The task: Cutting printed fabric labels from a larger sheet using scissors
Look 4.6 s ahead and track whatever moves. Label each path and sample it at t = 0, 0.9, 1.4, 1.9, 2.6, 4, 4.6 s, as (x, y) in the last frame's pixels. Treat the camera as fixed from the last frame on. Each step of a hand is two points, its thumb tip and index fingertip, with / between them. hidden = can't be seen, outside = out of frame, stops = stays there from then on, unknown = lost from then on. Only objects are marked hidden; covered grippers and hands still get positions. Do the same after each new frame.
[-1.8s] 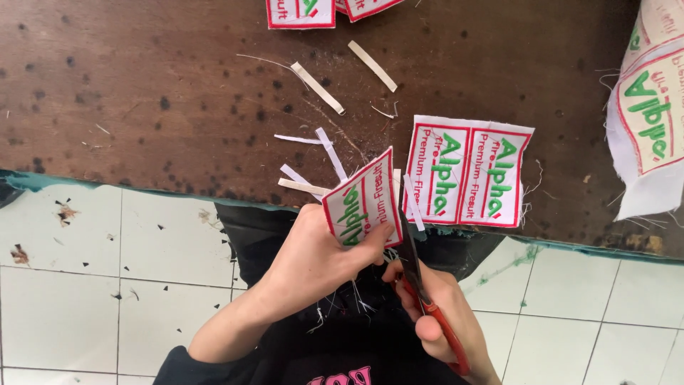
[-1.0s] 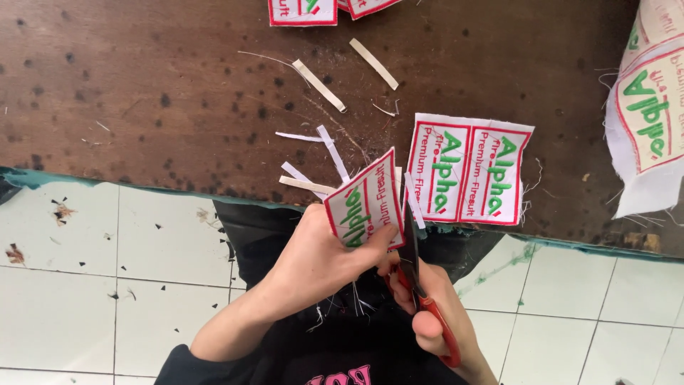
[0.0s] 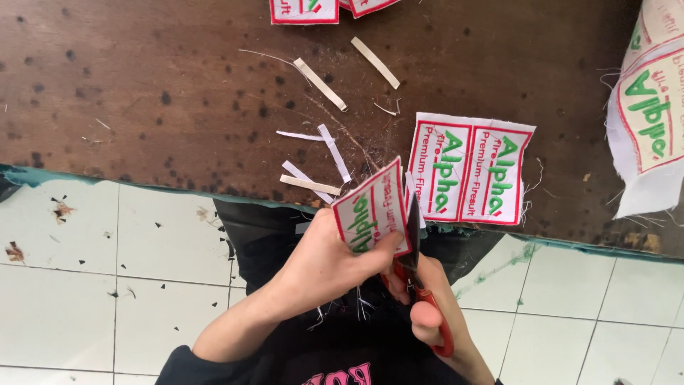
red-handled scissors: (415, 276) (417, 274) (414, 272) (417, 276) (421, 276) (442, 273) (467, 257)
single Alpha fabric label: (374, 212) (381, 222) (378, 223) (382, 237) (385, 244) (368, 289) (387, 261)
left hand: (397, 235)/(392, 243) (399, 220)/(388, 239) (395, 223)/(375, 235) (400, 237)/(378, 247) (398, 224)/(366, 240) (400, 281)/(377, 278) (402, 314)/(413, 257)
right hand: (431, 316)/(394, 289) (430, 312)/(401, 287) (422, 300)/(399, 284) (423, 302)/(402, 289) (422, 301)/(386, 272) (406, 266)/(403, 265) (434, 254)/(429, 242)

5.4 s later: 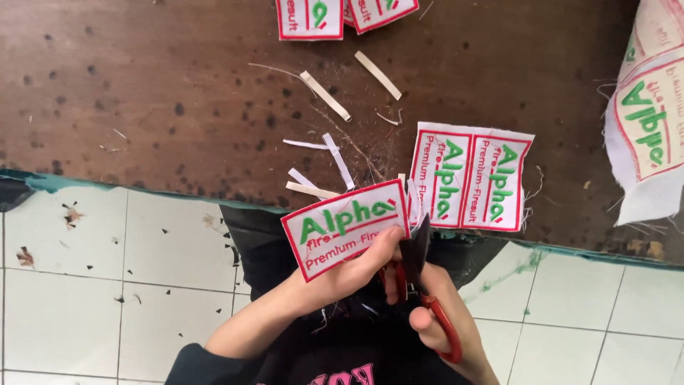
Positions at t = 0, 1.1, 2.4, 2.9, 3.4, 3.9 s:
single Alpha fabric label: (346, 228) (344, 237) (363, 243) (355, 236) (357, 242) (364, 241)
left hand: (406, 234)/(403, 281) (402, 236)/(383, 256) (415, 248)/(401, 272) (411, 240)/(401, 283) (410, 250)/(392, 263) (412, 248)/(406, 265)
right hand: (427, 320)/(374, 268) (418, 318)/(376, 273) (428, 303)/(404, 289) (445, 317)/(403, 289) (426, 300)/(408, 288) (431, 300)/(367, 259)

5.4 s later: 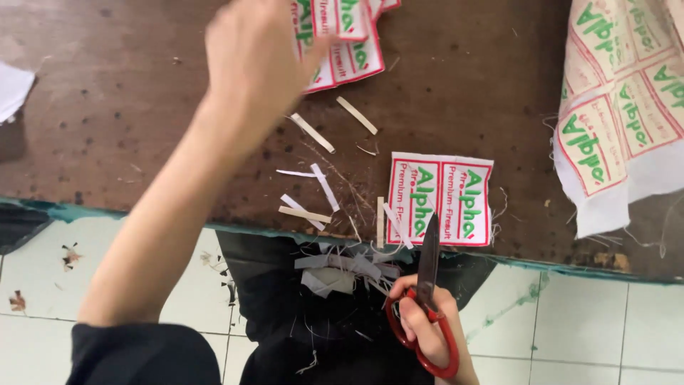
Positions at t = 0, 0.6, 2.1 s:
red-handled scissors: (425, 292) (427, 291) (463, 296)
fabric piece with two Alpha labels: (440, 200) (440, 200) (350, 211)
left hand: (338, 55)/(316, 0) (415, 178)/(375, 147) (336, 245)/(348, 248)
right hand: (401, 296)/(390, 297) (406, 292)/(392, 294) (448, 291)/(428, 285)

